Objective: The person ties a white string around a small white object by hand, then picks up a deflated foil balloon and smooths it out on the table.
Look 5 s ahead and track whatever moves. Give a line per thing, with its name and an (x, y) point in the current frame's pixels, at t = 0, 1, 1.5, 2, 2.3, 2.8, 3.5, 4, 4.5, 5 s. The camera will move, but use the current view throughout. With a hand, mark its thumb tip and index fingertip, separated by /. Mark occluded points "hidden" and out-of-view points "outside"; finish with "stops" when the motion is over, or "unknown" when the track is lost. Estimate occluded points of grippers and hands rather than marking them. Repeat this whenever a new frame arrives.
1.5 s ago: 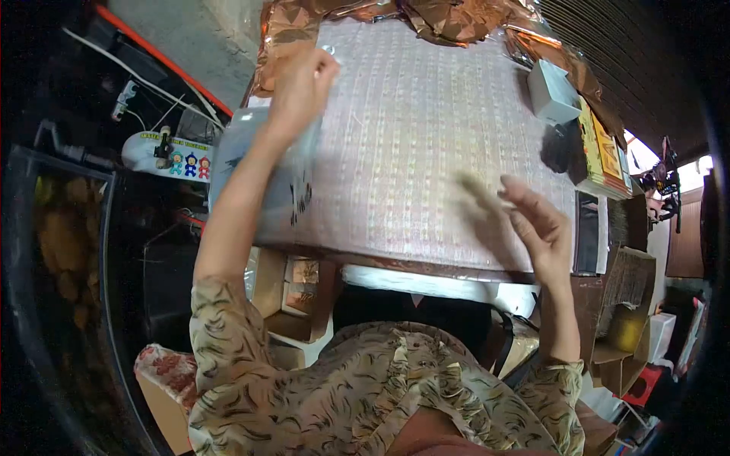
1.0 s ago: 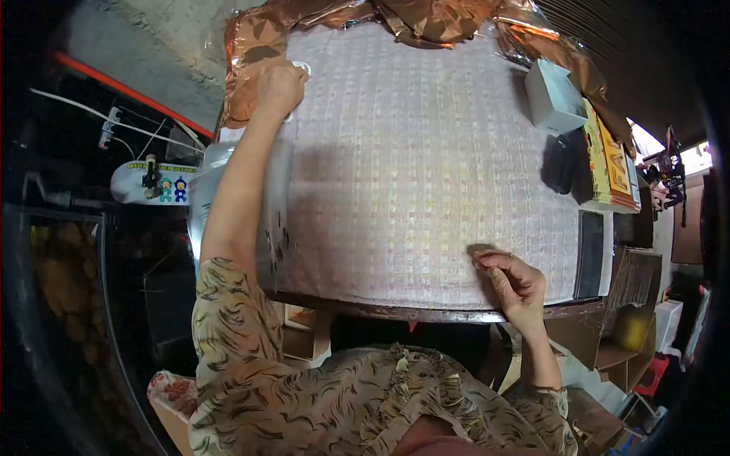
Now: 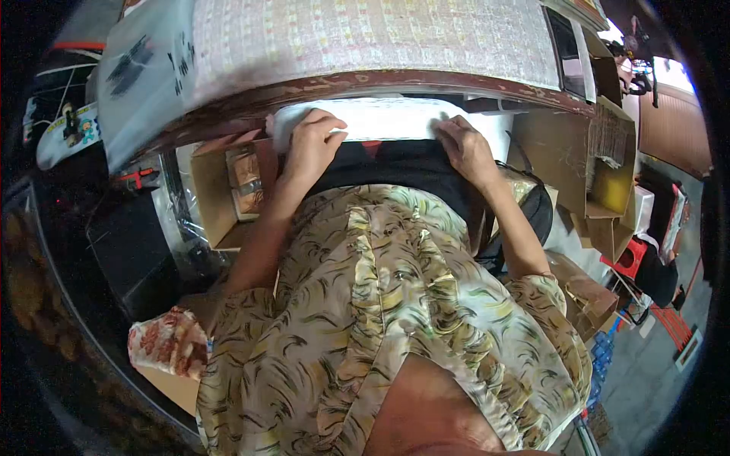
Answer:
white string coil: hidden (364, 126) (366, 127) (367, 122) (364, 120) (409, 49) (434, 6) (460, 37) outside outside
left hand: (345, 131)/(346, 122) (356, 130)/(357, 126) (357, 131)/(356, 130) (362, 132)/(360, 124) (359, 135)/(354, 115) (396, 77)/(388, 49) (414, 22)/(424, 25) (425, 18)/(422, 43) (435, 27)/(432, 53) outside/(415, 3)
right hand: (447, 136)/(441, 123) (375, 126)/(375, 125) (377, 130)/(374, 125) (375, 126)/(374, 123) (380, 125)/(379, 123) (444, 40)/(431, 46) (474, 6)/(451, 19) (489, 44)/(462, 38) (529, 9)/outside (517, 58)/outside

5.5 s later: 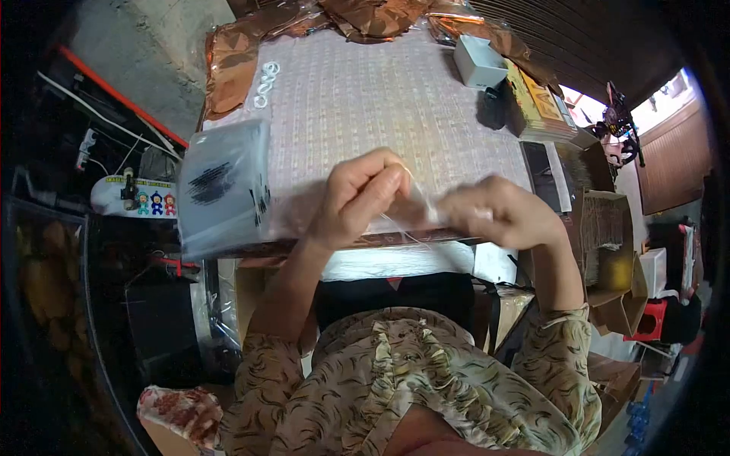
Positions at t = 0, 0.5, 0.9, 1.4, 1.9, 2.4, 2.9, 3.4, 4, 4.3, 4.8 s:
white string coil: (430, 212) (422, 152) (417, 198) (403, 177) (410, 163) (403, 209) (400, 254) (408, 221) (270, 90) hidden hidden
left hand: (399, 186)/(407, 200) (394, 158)/(404, 178) (386, 151)/(400, 164) (396, 165)/(397, 182) (378, 171)/(379, 159) (385, 214)/(395, 194) (384, 257)/(382, 249) (383, 209)/(380, 209) (265, 94)/(264, 91) (253, 91)/(254, 84) (366, 281)/(367, 276)
right hand: (463, 212)/(431, 197) (451, 182)/(424, 153) (445, 202)/(413, 192) (409, 185)/(406, 181) (415, 170)/(400, 177) (411, 221)/(401, 221) (408, 267)/(392, 263) (460, 185)/(453, 169) (474, 178)/(466, 175) (473, 211)/(464, 208) (445, 270)/(442, 258)

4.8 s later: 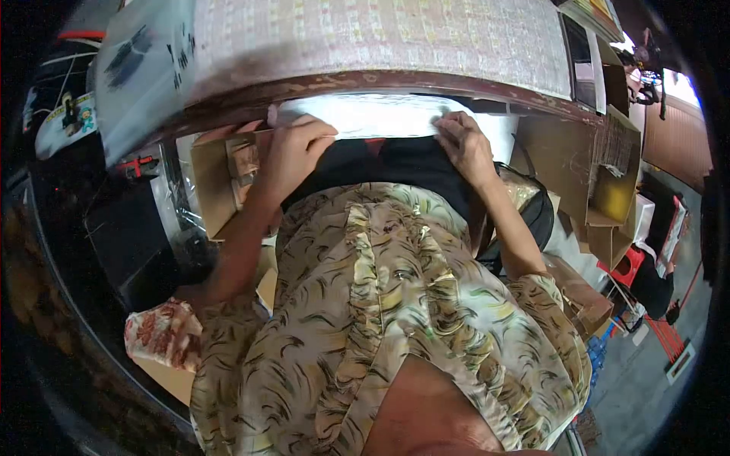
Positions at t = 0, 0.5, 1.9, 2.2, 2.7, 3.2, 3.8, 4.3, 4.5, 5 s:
white string coil: hidden (374, 126) (364, 121) (358, 150) (433, 47) (455, 43) (499, 46) (464, 15) (476, 12) outside
left hand: (335, 144)/(336, 136) (348, 131)/(349, 126) (353, 136)/(349, 122) (372, 173)/(369, 97) (415, 50)/(413, 50) (447, 34)/(451, 39) (473, 59)/(471, 88) (456, 8)/(446, 33) outside/(425, 5) outside/(410, 7)
right hand: (443, 135)/(440, 120) (407, 130)/(401, 121) (384, 124)/(381, 120) (375, 143)/(371, 134) (477, 28)/(459, 5) (489, 31)/(466, 44) (577, 53)/(545, 32) (484, 29)/(454, 17) (505, 39)/(484, 47) (570, 4)/outside

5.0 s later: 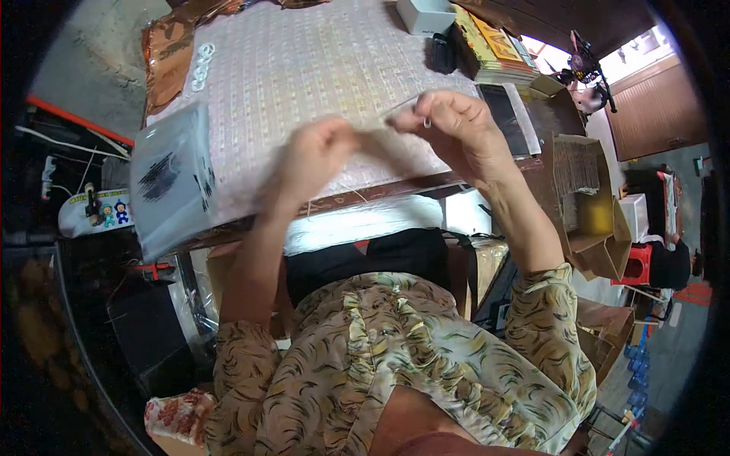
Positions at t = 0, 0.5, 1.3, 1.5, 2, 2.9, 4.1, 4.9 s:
white string coil: (413, 112) (392, 143) (439, 160) (435, 53) (502, 94) (442, 30) (354, 68) (290, 146)
left hand: (351, 137)/(353, 145) (377, 138)/(385, 161) (415, 126)/(415, 157) (421, 133)/(421, 164) (431, 81)/(432, 117) (385, 41)/(397, 69) (341, 86)/(348, 96) (290, 159)/(291, 138)
right hand: (430, 112)/(411, 115) (412, 162)/(393, 161) (479, 165)/(446, 118) (482, 128)/(439, 78) (528, 174)/(471, 99) (455, 112)/(404, 83) (353, 72)/(345, 93) (297, 169)/(290, 168)

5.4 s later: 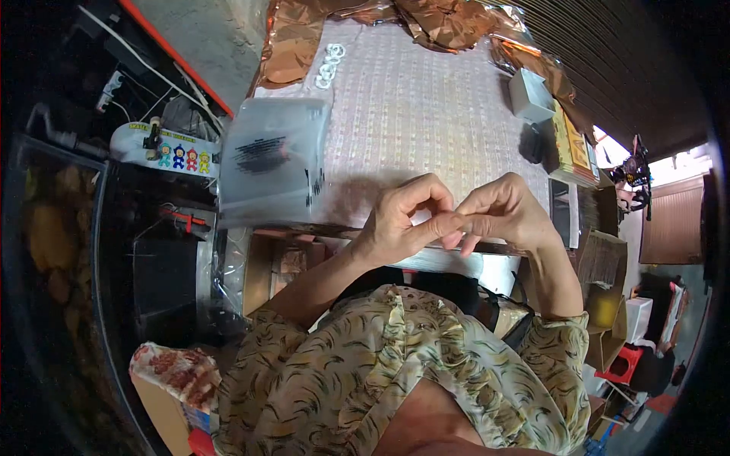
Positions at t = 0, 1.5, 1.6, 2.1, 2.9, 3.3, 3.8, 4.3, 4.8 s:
white string coil: (459, 222) (321, 82) hidden hidden hidden hidden hidden hidden hidden
white string coil: hidden hidden hidden hidden (407, 264) (441, 266) (473, 235) (476, 233) (480, 224)
left hand: (453, 222)/(448, 212) (311, 92)/(303, 83) (302, 95)/(293, 82) (393, 261)/(392, 256) (398, 264)/(399, 261) (432, 267)/(433, 264) (455, 238)/(452, 239) (468, 228)/(465, 231) (471, 220)/(469, 224)
right hand: (463, 225)/(455, 224) (470, 277)/(467, 268) (473, 276)/(472, 260) (469, 274)/(472, 256) (420, 268)/(418, 263) (449, 277)/(446, 272) (489, 230)/(486, 231) (480, 243)/(474, 235) (489, 235)/(477, 239)

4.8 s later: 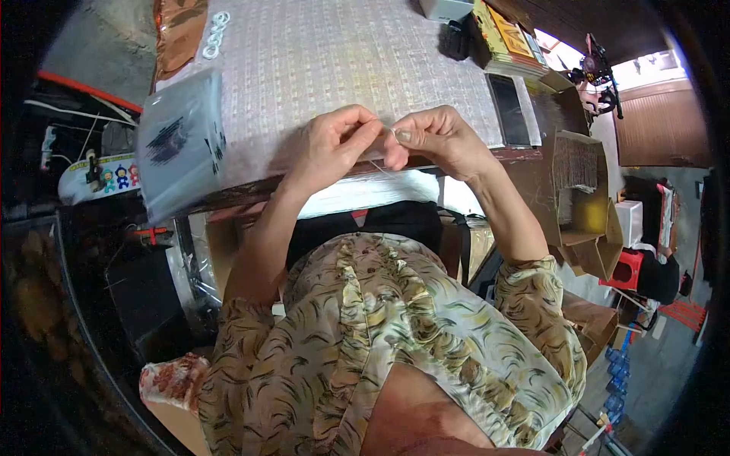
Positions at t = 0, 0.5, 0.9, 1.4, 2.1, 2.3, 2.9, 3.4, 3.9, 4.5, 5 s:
white string coil: (388, 130) (391, 113) (389, 107) (402, 111) (397, 93) (425, 92) (425, 81) (379, 148) (361, 74) (361, 71) (355, 122)
left hand: (377, 129)/(378, 134) (383, 125)/(395, 133) (382, 126)/(389, 141) (393, 131)/(397, 152) (379, 128)/(390, 146) (378, 120)/(386, 143) (365, 100)/(378, 120) (352, 87)/(367, 104) (352, 93)/(363, 108) (341, 94)/(357, 100) (350, 107)/(362, 95)
right hand: (400, 139)/(387, 147) (413, 100)/(391, 97) (400, 123)/(388, 113) (419, 104)/(406, 102) (438, 127)/(413, 93) (449, 150)/(408, 110) (416, 142)/(383, 110) (407, 152)/(376, 138) (376, 100)/(367, 77) (378, 86)/(344, 69) (360, 121)/(345, 125)

